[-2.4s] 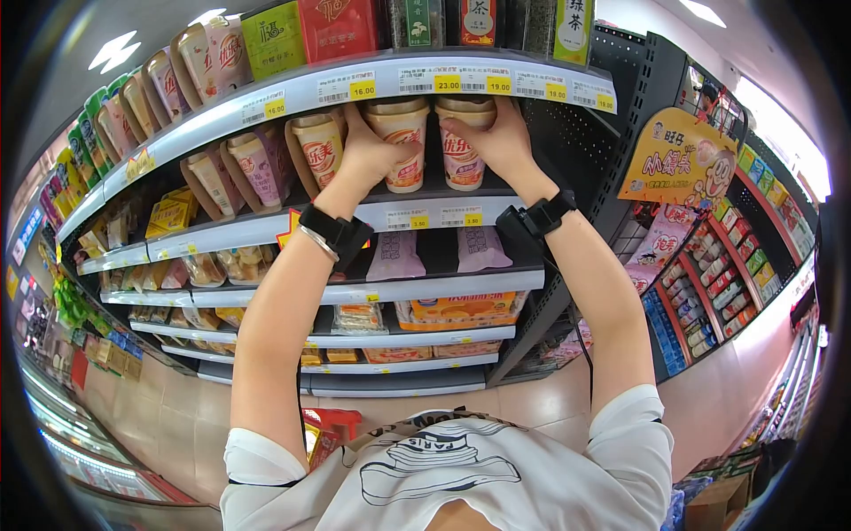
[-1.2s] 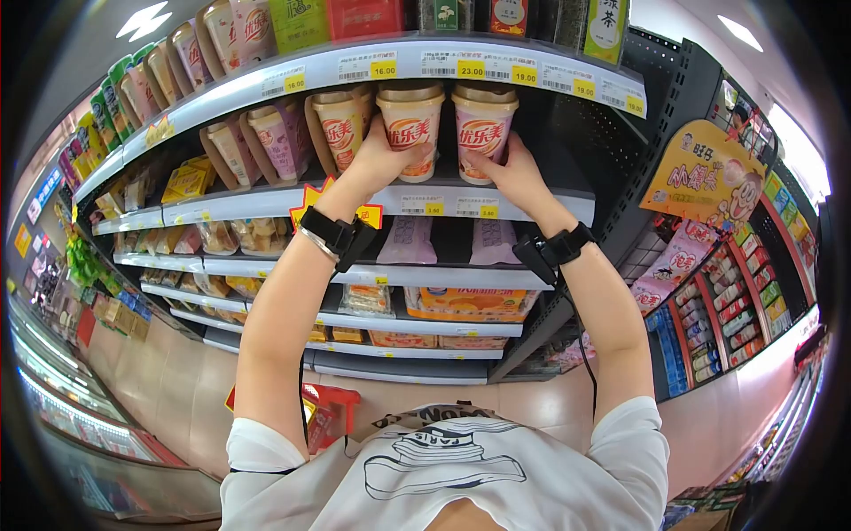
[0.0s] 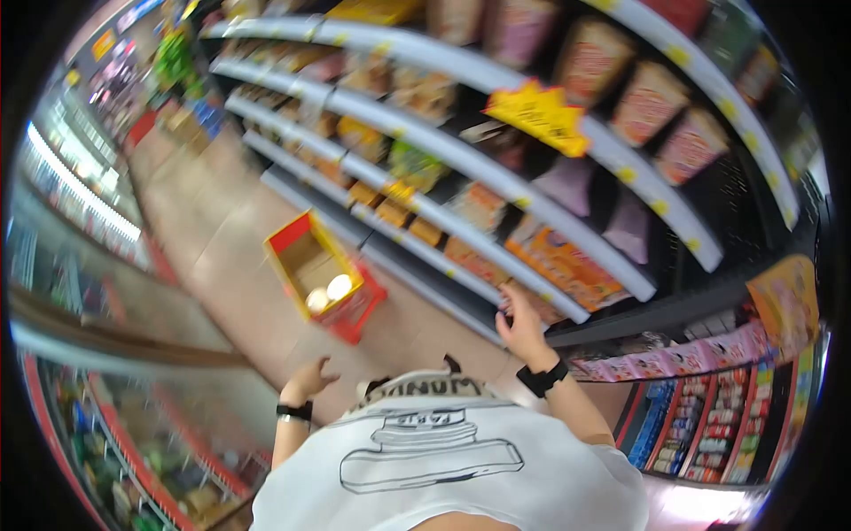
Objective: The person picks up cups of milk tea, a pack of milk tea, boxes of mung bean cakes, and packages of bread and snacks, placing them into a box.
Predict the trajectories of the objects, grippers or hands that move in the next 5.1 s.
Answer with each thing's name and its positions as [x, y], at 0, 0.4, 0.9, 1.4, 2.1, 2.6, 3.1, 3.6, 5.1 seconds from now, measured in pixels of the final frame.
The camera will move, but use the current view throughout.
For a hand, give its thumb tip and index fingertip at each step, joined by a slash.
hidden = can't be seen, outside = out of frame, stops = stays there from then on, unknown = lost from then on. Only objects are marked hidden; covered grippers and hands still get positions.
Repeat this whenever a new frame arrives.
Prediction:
yellow milk tea cup: [318, 300] [318, 300] [318, 300] [318, 300] [321, 298] [310, 280] [301, 268] [277, 259] [395, 288]
yellow milk tea cup: [339, 287] [339, 287] [339, 287] [339, 287] [336, 290] [325, 272] [323, 266] [344, 234] [542, 349]
left hand: [337, 377]/[327, 356] [275, 389]/[268, 375] [289, 338]/[285, 330] [300, 294]/[299, 281] [314, 307]/[320, 284] [307, 294]/[305, 273] [306, 275]/[293, 257] [282, 264]/[261, 252] [378, 288]/[375, 248]
right hand: [500, 316]/[506, 286] [388, 317]/[382, 290] [376, 273]/[370, 252] [347, 269]/[341, 258] [339, 288]/[335, 277] [331, 286]/[328, 265] [332, 280]/[327, 257] [347, 245]/[358, 222] [572, 371]/[576, 352]

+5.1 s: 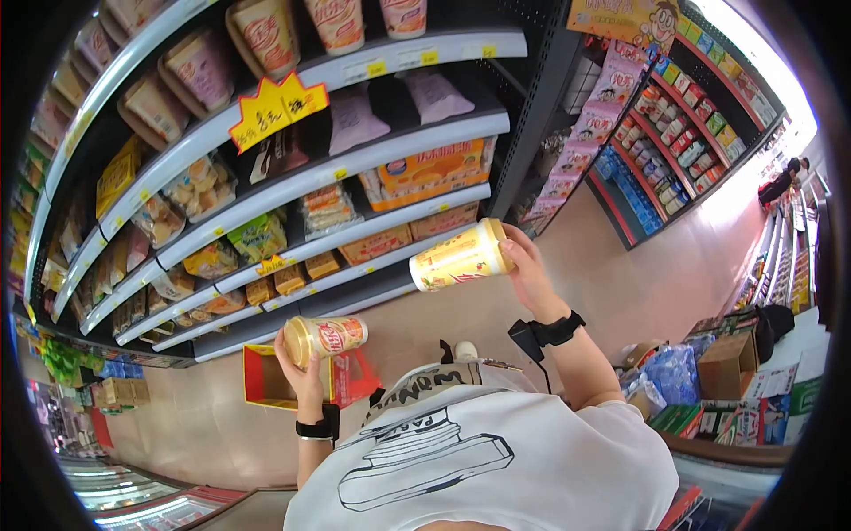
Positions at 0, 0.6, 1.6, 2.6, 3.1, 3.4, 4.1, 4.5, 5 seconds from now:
yellow milk tea cup: [326, 337] [379, 244] [344, 174] [432, 69] [490, 25] [504, 2] outside stops
yellow milk tea cup: [461, 256] [558, 109] outside outside outside outside hidden hidden hidden
left hand: [316, 351]/[284, 329] [369, 264]/[323, 230] [335, 192]/[299, 152] [436, 77]/[388, 35] [483, 2]/outside outside [456, 44]/[439, 19] [455, 58]/[447, 38] [439, 89]/[435, 73]
right hand: [503, 242]/[493, 225] [600, 129]/[589, 94] outside outside [503, 40]/[482, 20] [504, 0]/outside outside outside outside

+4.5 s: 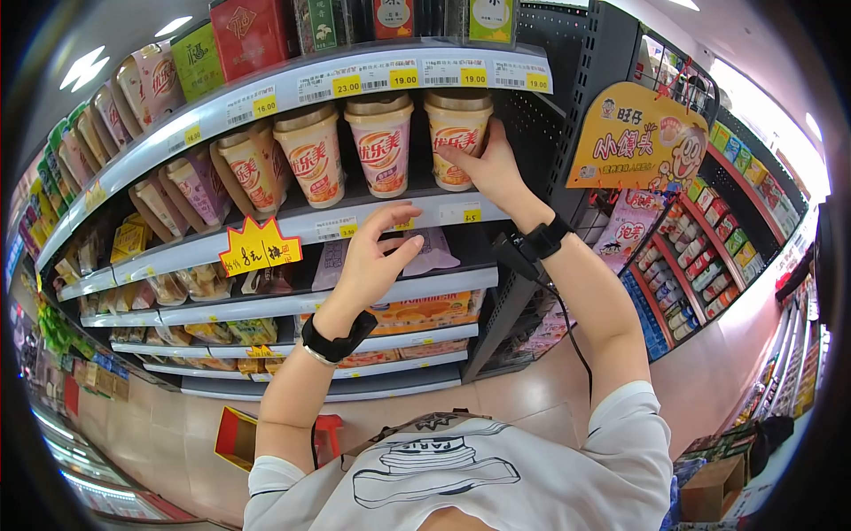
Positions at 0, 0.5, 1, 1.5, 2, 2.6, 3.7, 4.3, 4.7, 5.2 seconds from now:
left hand: [418, 241]/[417, 211] [403, 268]/[403, 247] [383, 316]/[381, 299] [355, 422]/[351, 413] [306, 488]/[301, 481] outside [211, 496]/[209, 492] [182, 475]/[183, 470] stops
right hand: [441, 151]/[471, 125] [442, 154]/[468, 126] [468, 149]/[480, 127] [485, 281]/[490, 243] [416, 381]/[411, 353] [309, 463]/[291, 445] [233, 408]/[222, 390] [220, 442]/[214, 423] [203, 438]/[196, 419] [184, 397]/[177, 379]

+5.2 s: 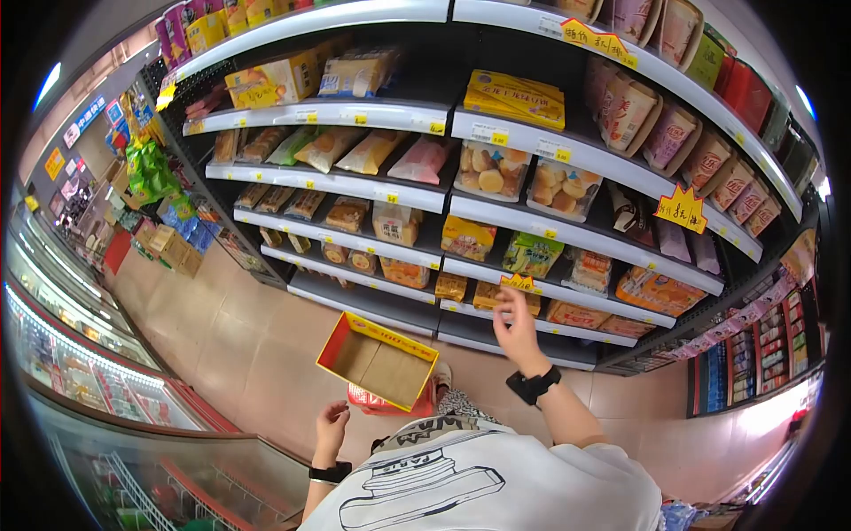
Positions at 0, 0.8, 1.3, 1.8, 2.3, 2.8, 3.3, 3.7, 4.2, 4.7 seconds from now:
stack of yellow mung bean cake boxes: [515, 101] [515, 101] [514, 101] [514, 93] [513, 92] [514, 88] [515, 85] [492, 79] [407, 172] [366, 293]
left hand: [347, 412]/[345, 403] [464, 72]/[459, 71] [487, 80]/[485, 85] [484, 70]/[485, 70] [485, 72]/[484, 69] [489, 70]/[470, 59] [492, 75]/[469, 53] [460, 94]/[436, 59] [384, 206]/[353, 172] [353, 318]/[325, 298]
right hand: [498, 313]/[505, 288] [555, 103]/[555, 91] [549, 106]/[545, 90] [551, 103]/[551, 83] [551, 103]/[550, 84] [546, 93]/[546, 79] [560, 73]/[555, 67] [560, 68]/[546, 59] [462, 136]/[458, 130] [382, 243]/[368, 248]

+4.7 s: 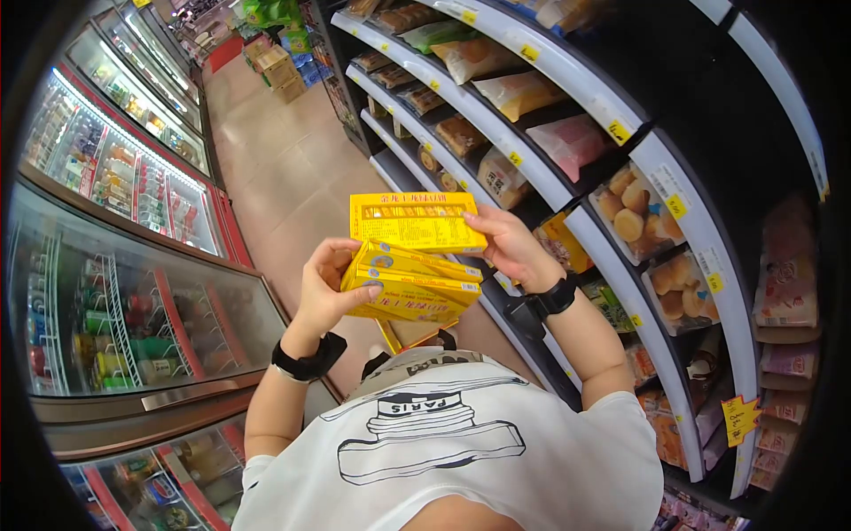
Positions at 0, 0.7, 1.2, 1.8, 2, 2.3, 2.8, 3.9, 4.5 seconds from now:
stack of yellow mung bean cake boxes: [415, 260] [332, 291] [344, 310] [380, 314] [376, 310] [356, 275] [337, 258] [416, 313] [417, 315]
left hand: [377, 290]/[361, 246] [294, 281]/[306, 270] [317, 282]/[330, 281] [361, 285]/[367, 285] [360, 278]/[366, 276] [351, 246]/[358, 246] [332, 221]/[340, 232] [262, 257]/[264, 260] [258, 264]/[260, 264]
right hand: [468, 217]/[451, 208] [379, 299]/[389, 278] [389, 316]/[387, 305] [397, 326]/[407, 307] [396, 323]/[405, 308] [365, 293]/[396, 282] [339, 274]/[359, 275] [411, 318]/[412, 321] [393, 334]/[402, 330]

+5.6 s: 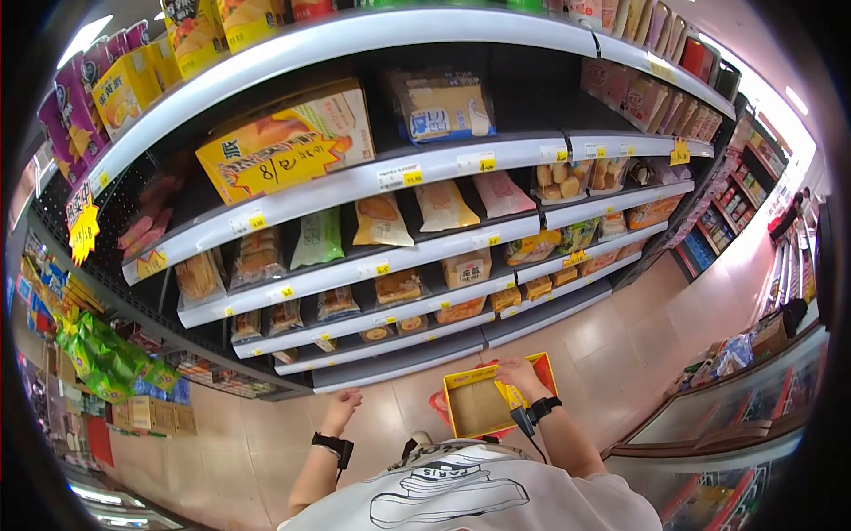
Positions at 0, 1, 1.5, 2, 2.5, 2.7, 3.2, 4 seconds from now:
clear and blue bread packs: [443, 108] [419, 108] [421, 109] [433, 108] [441, 100] [457, 107] [517, 190] [495, 411]
left hand: [359, 397]/[359, 392] [452, 131]/[397, 102] [445, 112]/[407, 108] [435, 119]/[412, 109] [427, 119]/[412, 107] [435, 124]/[426, 103] [517, 227]/[505, 180] [415, 399]/[412, 389]
right hand: [500, 368]/[499, 363] [562, 328]/[558, 321] [563, 235]/[569, 206] [459, 100]/[476, 102] [467, 101]/[492, 87] [484, 110]/[494, 94] [566, 217]/[563, 196] [504, 399]/[509, 393]

